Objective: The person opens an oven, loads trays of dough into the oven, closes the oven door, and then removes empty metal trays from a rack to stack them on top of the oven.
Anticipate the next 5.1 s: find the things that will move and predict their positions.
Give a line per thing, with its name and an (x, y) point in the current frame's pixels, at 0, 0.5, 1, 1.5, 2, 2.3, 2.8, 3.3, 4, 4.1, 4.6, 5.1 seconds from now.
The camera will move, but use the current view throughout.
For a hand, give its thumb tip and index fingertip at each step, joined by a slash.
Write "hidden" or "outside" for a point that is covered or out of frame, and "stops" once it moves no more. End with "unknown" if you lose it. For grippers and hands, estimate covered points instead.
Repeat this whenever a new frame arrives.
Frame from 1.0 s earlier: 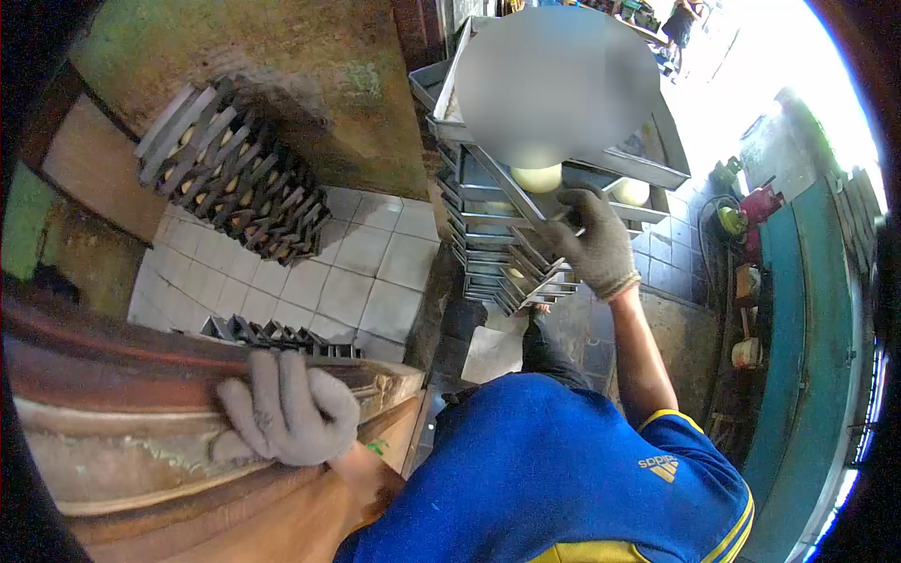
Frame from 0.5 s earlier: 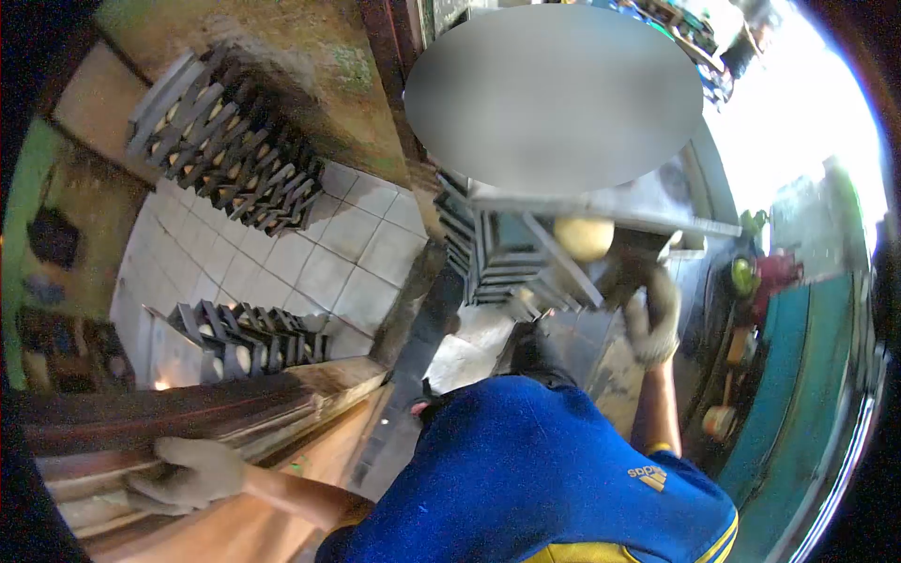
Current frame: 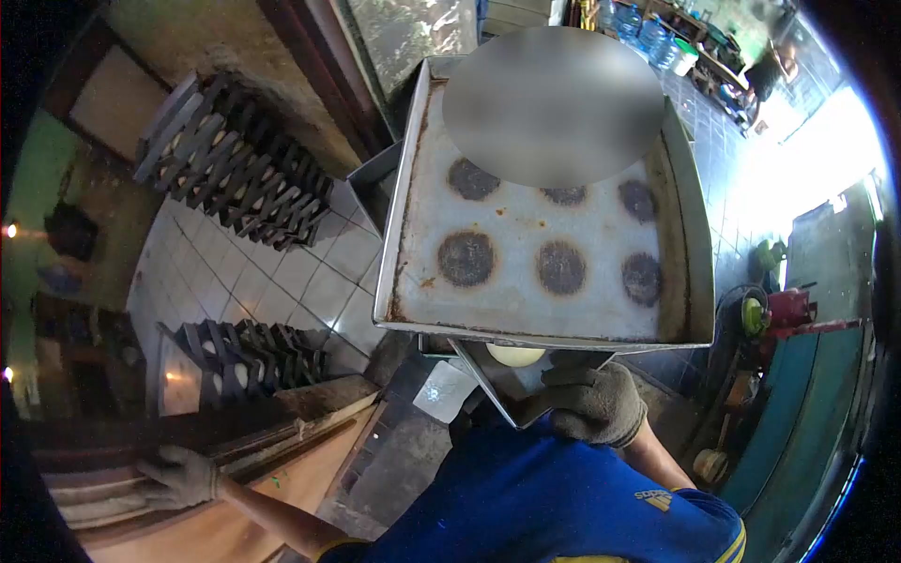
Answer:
empty metal baking tray with dark round marks: (546, 211) (546, 211) (546, 211) (546, 211) (546, 211) (546, 211) (589, 156) (608, 156) (782, 54) hidden hidden hidden
light brown wooden door: (253, 500) (253, 500) (234, 531) (203, 542) (174, 422) (227, 318) (257, 298) stops
left hand: (150, 449)/(133, 460) (158, 451)/(140, 462) (194, 515)/(189, 521) (202, 477)/(205, 470) (286, 342)/(272, 331) (380, 215)/(358, 193) (560, 264)/(575, 273) (516, 274)/(551, 265) (824, 310)/(806, 232) (851, 317)/(842, 264) unknown
right hand: (553, 419)/(543, 403) (632, 335)/(632, 330) (676, 278)/(669, 266) (677, 266)/(665, 259) (682, 267)/(672, 253) (709, 334)/(703, 325) (689, 363)/(682, 357) (684, 378)/(679, 374) (752, 405)/(751, 399) (771, 412)/(771, 406) (800, 458)/(799, 455) (822, 456)/(821, 455)

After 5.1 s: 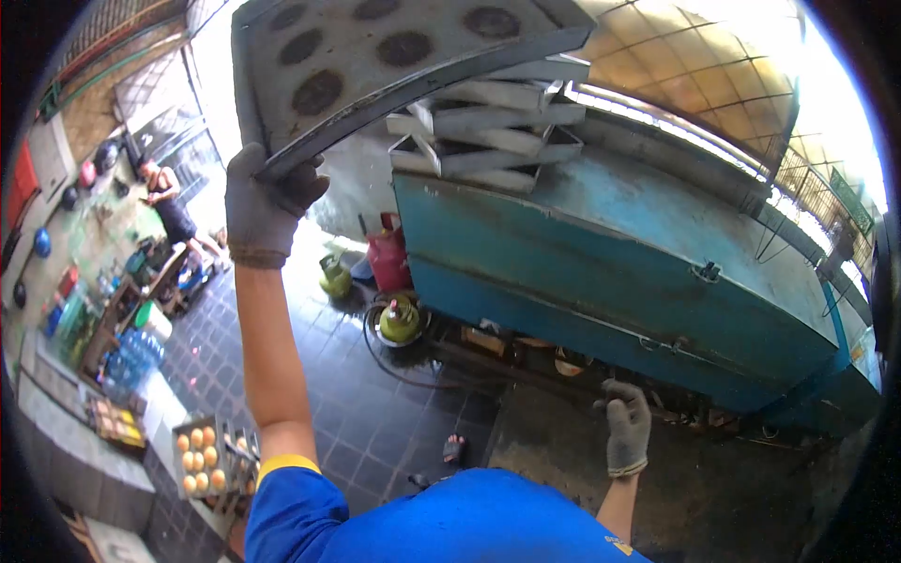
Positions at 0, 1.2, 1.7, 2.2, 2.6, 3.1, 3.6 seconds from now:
empty metal baking tray with dark round marks: (387, 59) (453, 18) (457, 41) (463, 48) (470, 68) hidden hidden
left hand: (264, 151)/(294, 140) (349, 22)/(355, 19) (371, 33)/(376, 41) (370, 31)/(374, 44) (339, 187)/(338, 198) (452, 536)/(453, 542) (425, 486)/(424, 493)
right hand: (615, 401)/(609, 391) (575, 33)/(575, 34) (528, 28)/(532, 44) (543, 34)/(553, 48) (514, 177)/(516, 174) (474, 316)/(470, 319) (544, 407)/(541, 406)

